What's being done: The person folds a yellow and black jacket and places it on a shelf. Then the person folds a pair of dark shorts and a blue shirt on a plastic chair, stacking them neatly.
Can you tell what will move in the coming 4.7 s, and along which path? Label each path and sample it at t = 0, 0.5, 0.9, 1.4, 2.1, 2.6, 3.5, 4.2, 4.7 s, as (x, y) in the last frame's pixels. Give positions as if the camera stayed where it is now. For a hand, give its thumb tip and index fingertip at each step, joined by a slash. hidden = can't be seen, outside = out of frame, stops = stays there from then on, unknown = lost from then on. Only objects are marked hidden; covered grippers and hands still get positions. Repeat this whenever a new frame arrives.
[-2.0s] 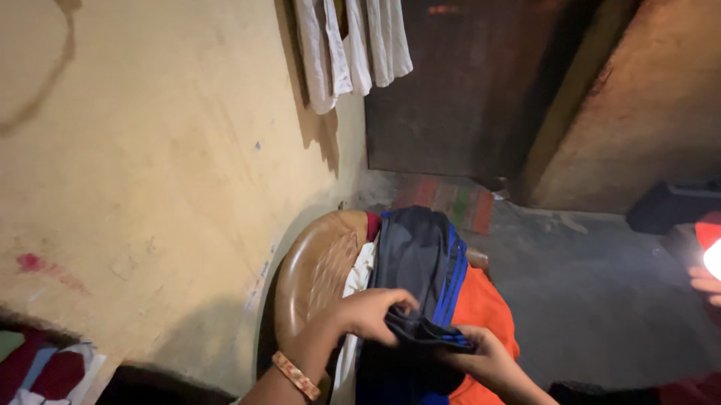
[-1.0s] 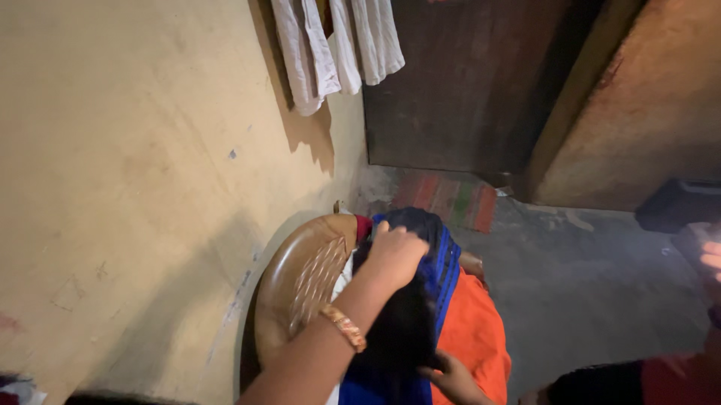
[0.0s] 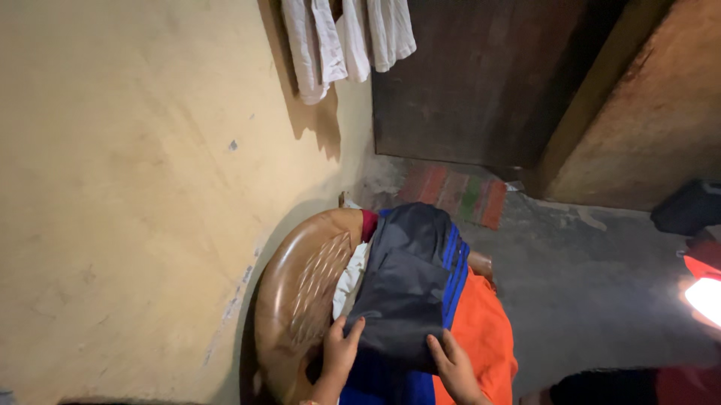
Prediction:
dark grey shorts with blue stripes: (408, 287) (408, 295) (408, 288) (402, 311) (403, 337) (415, 311) (421, 295) (445, 272) (457, 302)
blue polo shirt with lettering: (389, 387) (389, 387) (389, 387) (389, 387) (389, 387) (389, 387) (389, 387) (389, 387) (387, 285)
left hand: (363, 322)/(353, 318) (364, 354)/(370, 344) (372, 358)/(378, 317) (359, 365)/(362, 358) (376, 338)/(374, 309) (397, 271)/(388, 266) (379, 335)/(361, 306) (417, 310)/(410, 296) (401, 312)/(395, 303)
right hand: (433, 340)/(426, 336) (436, 359)/(439, 345) (443, 373)/(443, 321) (437, 397)/(433, 390) (462, 357)/(458, 339) (475, 310)/(485, 303) (440, 362)/(443, 326) (431, 328)/(435, 298) (494, 270)/(489, 266)

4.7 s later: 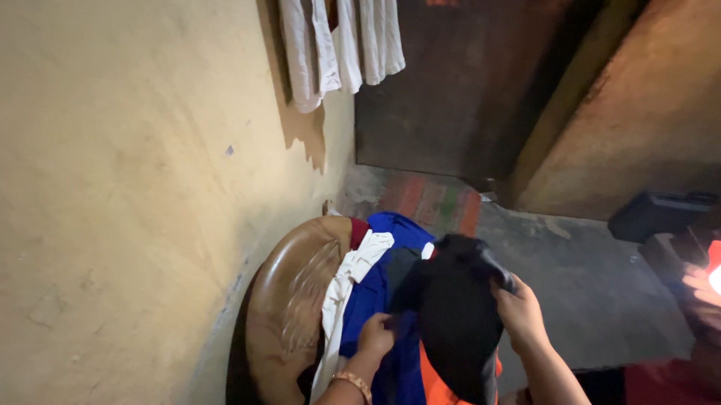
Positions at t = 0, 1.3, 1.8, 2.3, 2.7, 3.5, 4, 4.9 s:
dark grey shorts with blue stripes: (460, 315) (495, 325) (467, 295) (424, 330) (410, 290) stops
blue polo shirt with lettering: (383, 298) (401, 312) (295, 270) (313, 306) (384, 308) (434, 287) (508, 253) (436, 330)
left hand: (397, 326)/(390, 316) (380, 246)/(386, 253) (228, 220)/(238, 218) (245, 229)/(260, 219) (384, 242)/(396, 254) (273, 201)/(288, 204) (455, 339)/(425, 247) (414, 371)/(413, 364)
right hand: (494, 282)/(489, 278) (537, 287)/(527, 288) (495, 230)/(486, 231) (454, 304)/(453, 288) (398, 313)/(387, 298) (521, 277)/(497, 274) (466, 304)/(470, 269) (450, 359)/(445, 342)

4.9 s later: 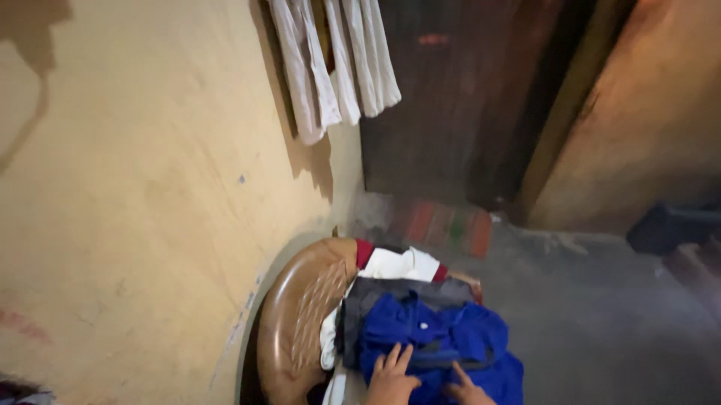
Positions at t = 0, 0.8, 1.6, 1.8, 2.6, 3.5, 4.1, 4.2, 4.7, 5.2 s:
blue polo shirt with lettering: (439, 349) (421, 359) (427, 369) (427, 369) (428, 379) (422, 392) (420, 386) (423, 390) (431, 387) (434, 389)
left hand: (416, 389)/(416, 382) (404, 367)/(418, 353) (429, 365)/(427, 362) (429, 374)/(425, 368) (416, 331)/(413, 334) (431, 340)/(426, 339) outside/(438, 400) (447, 392)/(441, 382) (412, 373)/(414, 369) (409, 328)/(410, 318)
right hand: (453, 376)/(448, 360) outside (428, 382)/(442, 369) (428, 386)/(445, 374) (447, 402)/(449, 393) (433, 363)/(447, 364) (469, 334)/(441, 342) (453, 345)/(440, 349) (474, 371)/(465, 367) (490, 352)/(473, 352)

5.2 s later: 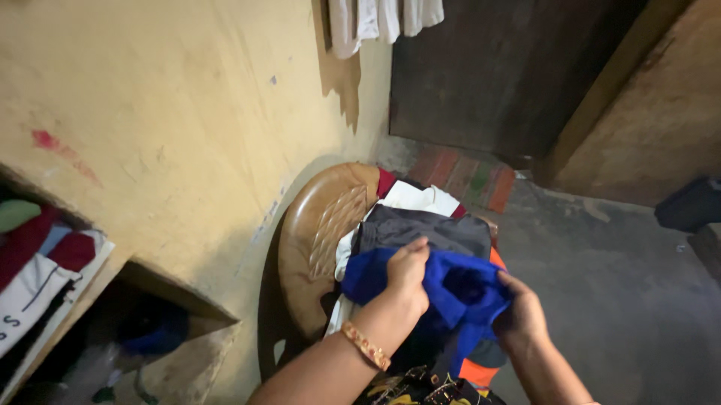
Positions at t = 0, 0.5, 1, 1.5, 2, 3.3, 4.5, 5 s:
blue polo shirt with lettering: (442, 301) (452, 317) (450, 314) (453, 312) (452, 313) (454, 329) (454, 322) (455, 317)
left hand: (426, 248)/(427, 239) (421, 291)/(418, 280) (414, 291)/(412, 282) (429, 293)/(432, 306) (424, 294)/(432, 298) (421, 297)/(419, 295) (416, 282)/(418, 279) (436, 280)/(437, 272)
right hand: (501, 274)/(483, 274) (509, 308)/(491, 301) (511, 305)/(490, 300) (513, 302)/(490, 298) (513, 302)/(491, 296) (493, 310)/(483, 305) (503, 306)/(497, 299) (504, 297)/(499, 287)

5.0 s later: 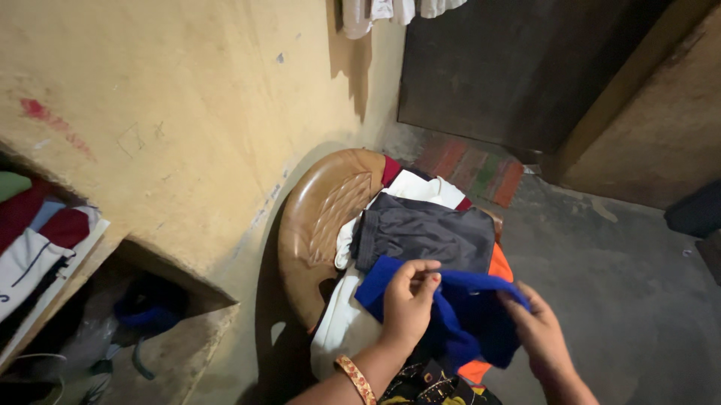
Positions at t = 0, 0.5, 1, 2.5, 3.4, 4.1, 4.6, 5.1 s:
blue polo shirt with lettering: (453, 313) (464, 314) (466, 274) (568, 226) (477, 179) (454, 209) (421, 204) (445, 199)
left hand: (436, 274)/(437, 266) (441, 310)/(445, 289) (450, 209)/(428, 200) (553, 185)/(545, 92) (567, 4)/outside (554, 96)/(548, 68) (346, 50)/(324, 49) (313, 59)/(281, 55)
right hand: (504, 295)/(500, 285) (537, 279)/(527, 265) (546, 254)/(532, 230) (704, 132)/(623, 74) (456, 249)/(447, 238) (415, 234)/(403, 222) (500, 184)/(509, 163) (598, 135)/(598, 132)

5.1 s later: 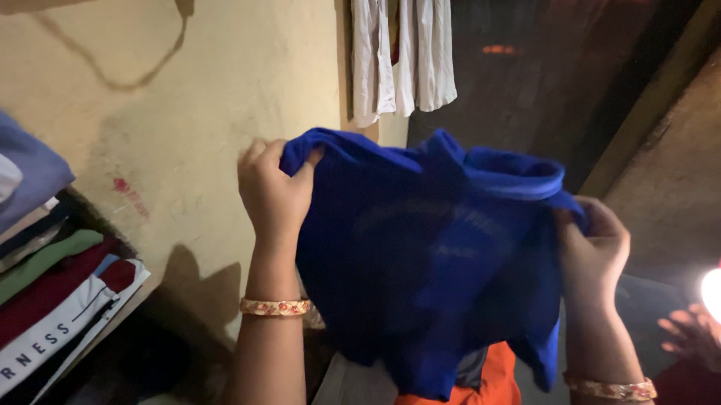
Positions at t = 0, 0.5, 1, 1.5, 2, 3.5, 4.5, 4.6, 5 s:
blue polo shirt with lettering: (428, 259) (468, 222) (410, 325) (430, 317) (414, 334) (405, 335) (406, 321) (409, 317) (419, 317)
left hand: (317, 150)/(293, 148) (264, 68)/(275, 66) (331, 212)/(328, 206) (401, 239)/(382, 201) (405, 310)/(390, 285) (463, 361)/(445, 347) (449, 373)/(436, 364) (449, 374)/(436, 366) (418, 394)/(412, 385)
right hand: (557, 204)/(557, 201) (625, 200)/(617, 187) (514, 289)/(505, 286) (500, 269)/(516, 243) (468, 302)/(466, 285) (494, 318)/(488, 303) (494, 285)/(490, 287) (497, 271)/(491, 274) (510, 251)/(490, 260)

